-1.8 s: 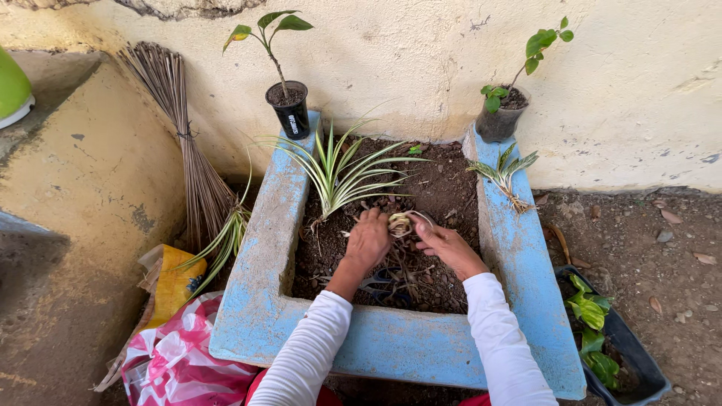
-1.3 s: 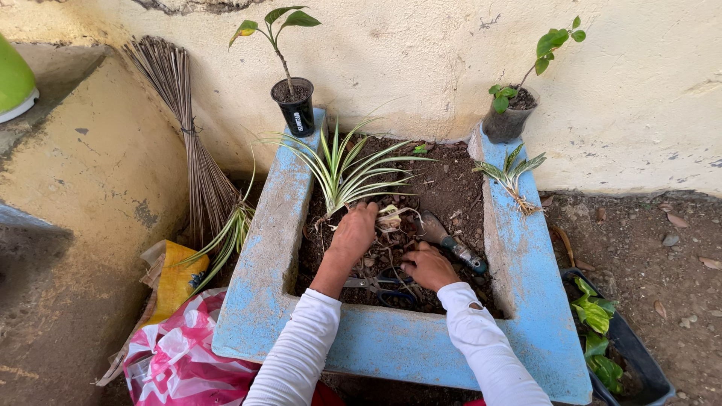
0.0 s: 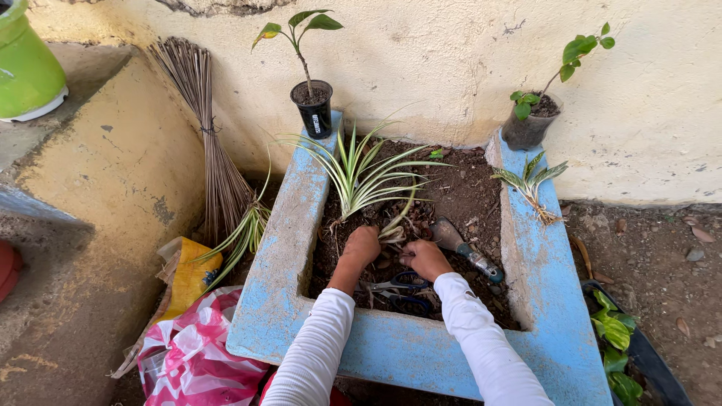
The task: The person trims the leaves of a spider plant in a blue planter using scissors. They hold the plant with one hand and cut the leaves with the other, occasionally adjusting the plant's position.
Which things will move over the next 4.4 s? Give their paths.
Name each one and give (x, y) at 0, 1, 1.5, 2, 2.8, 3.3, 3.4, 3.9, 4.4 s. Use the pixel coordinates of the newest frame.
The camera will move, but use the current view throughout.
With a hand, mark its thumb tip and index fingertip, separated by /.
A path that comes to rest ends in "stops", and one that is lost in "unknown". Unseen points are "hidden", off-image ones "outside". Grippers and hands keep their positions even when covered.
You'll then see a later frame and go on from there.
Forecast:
blue-handled scissors: (397, 291) (397, 291) (397, 291) (397, 291) (383, 286) (428, 280) (443, 264) (425, 254) (423, 255)
bunch of withered leaves: (393, 232) (410, 227) (425, 238) (428, 237) (387, 211) (379, 201) (378, 200) (396, 213) (402, 226)
left hand: (372, 241)/(374, 236) (403, 240)/(397, 235) (411, 233)/(410, 230) (434, 255)/(429, 236) (384, 210)/(373, 210) (374, 203)/(370, 214) (376, 200)/(368, 202) (393, 219)/(393, 222) (404, 231)/(396, 223)
right hand: (401, 260)/(404, 253) (430, 237)/(438, 218) (424, 238)/(422, 226) (433, 226)/(430, 225) (414, 297)/(402, 273) (442, 289)/(438, 270) (451, 283)/(448, 266) (419, 262)/(426, 257) (412, 255)/(415, 260)

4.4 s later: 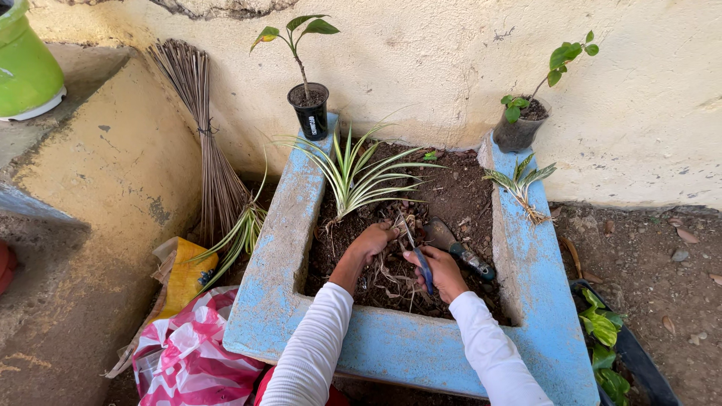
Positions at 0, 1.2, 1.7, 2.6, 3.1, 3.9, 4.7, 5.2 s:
blue-handled scissors: (417, 254) (416, 245) (411, 244) (412, 246) (416, 249) (420, 248) (428, 226) (431, 216)
bunch of withered leaves: (397, 227) (380, 216) (398, 222) (388, 215) (392, 224) (393, 226) (402, 240) (408, 236)
left hand: (399, 231)/(391, 224) (379, 214)/(373, 212) (399, 224)/(401, 230) (393, 218)/(381, 196) (398, 232)/(380, 202) (396, 226)/(395, 231) (399, 239)/(403, 237) (404, 248)/(399, 250)
right hand: (406, 254)/(410, 260) (404, 247)/(412, 254) (400, 246)/(410, 259) (399, 251)/(407, 257) (405, 253)/(408, 260) (413, 245)/(412, 261) (422, 233)/(422, 210) (421, 228)/(437, 203)

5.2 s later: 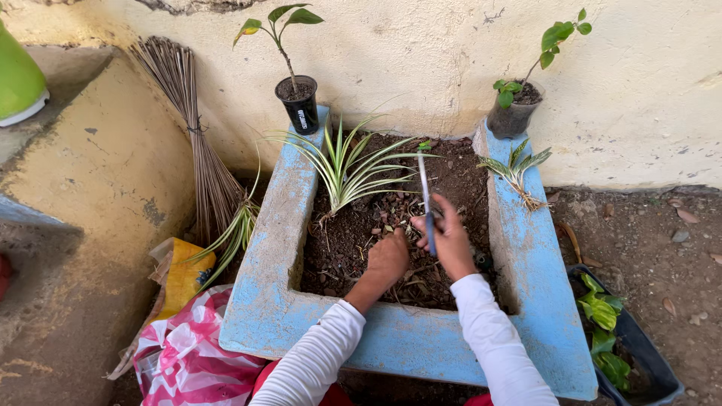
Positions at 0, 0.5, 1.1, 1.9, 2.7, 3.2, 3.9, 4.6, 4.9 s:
blue-handled scissors: (428, 210) (412, 244) (413, 248) (415, 246) (420, 239) (414, 244) (419, 238) (415, 249) (421, 240)
bunch of withered leaves: (406, 230) (384, 211) (393, 224) (396, 215) (382, 216) (398, 217) (381, 212) (393, 224) (383, 213)
left hand: (402, 243)/(398, 245) (381, 208)/(380, 210) (399, 238)/(393, 225) (392, 223)/(390, 204) (381, 219)/(384, 215) (397, 223)/(388, 198) (381, 213)/(385, 217) (394, 228)/(393, 228) (382, 213)/(387, 209)
right hand: (419, 222)/(435, 196) (403, 249)/(414, 256) (400, 253)/(412, 259) (404, 253)/(415, 253) (407, 247)/(422, 256) (400, 247)/(414, 259) (407, 247)/(419, 251) (402, 257)/(418, 267) (408, 248)/(421, 250)

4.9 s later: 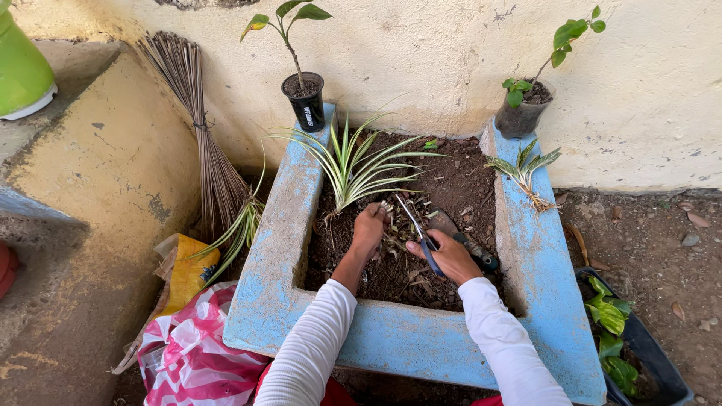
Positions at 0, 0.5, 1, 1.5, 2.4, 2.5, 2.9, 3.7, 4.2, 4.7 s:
bunch of withered leaves: (384, 210) (395, 210) (400, 221) (393, 214) (396, 219) (398, 222) (397, 224) (401, 224) (391, 211) (385, 219)
left hand: (383, 209)/(387, 205) (394, 214)/(378, 189) (400, 226)/(400, 227) (391, 215)/(399, 219) (394, 218)/(402, 221) (397, 225)/(403, 225) (400, 228)/(397, 228) (401, 233)/(406, 227) (395, 221)/(387, 196) (384, 215)/(383, 212)
right hand: (408, 245)/(422, 247) (403, 250)/(411, 248) (410, 250)/(422, 255) (408, 253)/(422, 251) (407, 255)/(422, 254) (406, 256)/(422, 253) (411, 257)/(425, 262) (410, 252)/(422, 257) (407, 251)/(421, 248) (415, 252)/(428, 247)

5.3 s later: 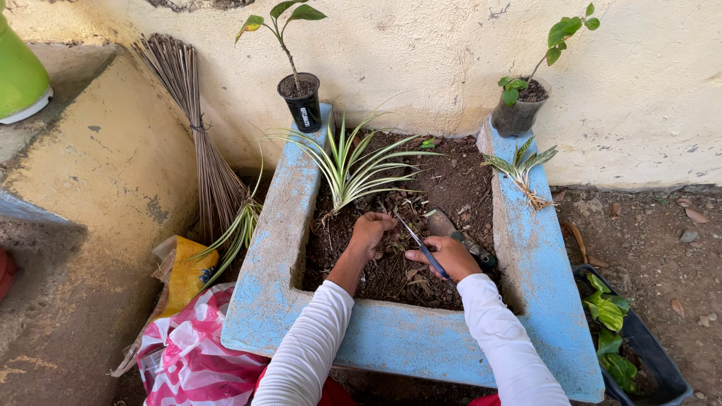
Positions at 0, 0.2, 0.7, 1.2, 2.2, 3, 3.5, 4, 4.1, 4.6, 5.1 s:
blue-handled scissors: (422, 246) (423, 240) (411, 240) (427, 235) (362, 292) stops
bunch of withered leaves: (393, 223) (384, 218) (383, 211) hidden hidden hidden hidden hidden hidden hidden hidden
large variegated spider plant: (245, 215) (245, 215) (245, 215) (245, 215) (245, 215) (339, 216) (333, 207) (302, 212) (269, 202) (350, 202) (475, 199)
left hand: (392, 223)/(390, 220) (385, 216)/(385, 212) (384, 222)/(374, 199) (385, 208)/(387, 199) (341, 186)/(341, 182) (350, 235)/(349, 237) (367, 241)/(364, 239) (333, 198)/(337, 184) (337, 187)/(340, 171) (464, 223)/(466, 204) (383, 165)/(383, 154)
right hand: (407, 255)/(419, 260) (409, 250)/(423, 243) (400, 256)/(417, 256) (417, 251)/(439, 230) (364, 251)/(362, 227) (352, 254)/(355, 239) (347, 249)/(353, 237) (371, 222)/(368, 210) (383, 221)/(381, 209) (438, 178)/(434, 164) (492, 159)/(467, 171)

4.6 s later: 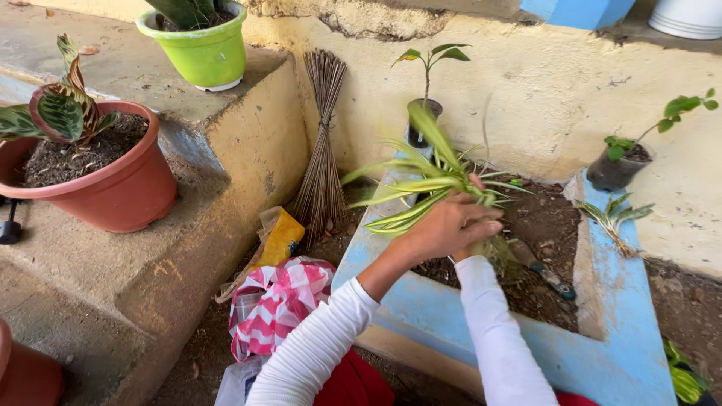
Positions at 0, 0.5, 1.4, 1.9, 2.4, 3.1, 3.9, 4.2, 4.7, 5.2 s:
large variegated spider plant: (440, 186) (524, 203) (384, 177) (426, 190) (448, 185) (434, 184) (436, 181) (436, 183) (444, 175) (424, 175)
left hand: (495, 232)/(497, 215) (414, 174)/(415, 164) (397, 205)/(390, 201) (415, 212)/(414, 214) (441, 224)/(436, 220) (424, 210)/(421, 217) (425, 211)/(420, 220) (426, 215)/(424, 217) (424, 200)/(425, 205) (414, 191)/(410, 193)
right hand: (468, 190)/(463, 177) (519, 176)/(493, 186) (529, 220)/(527, 214) (444, 240)/(441, 236) (449, 235)/(446, 231) (439, 232)/(436, 232) (433, 234)/(435, 229) (429, 240)/(428, 239) (448, 230)/(445, 225) (476, 226)/(476, 222)

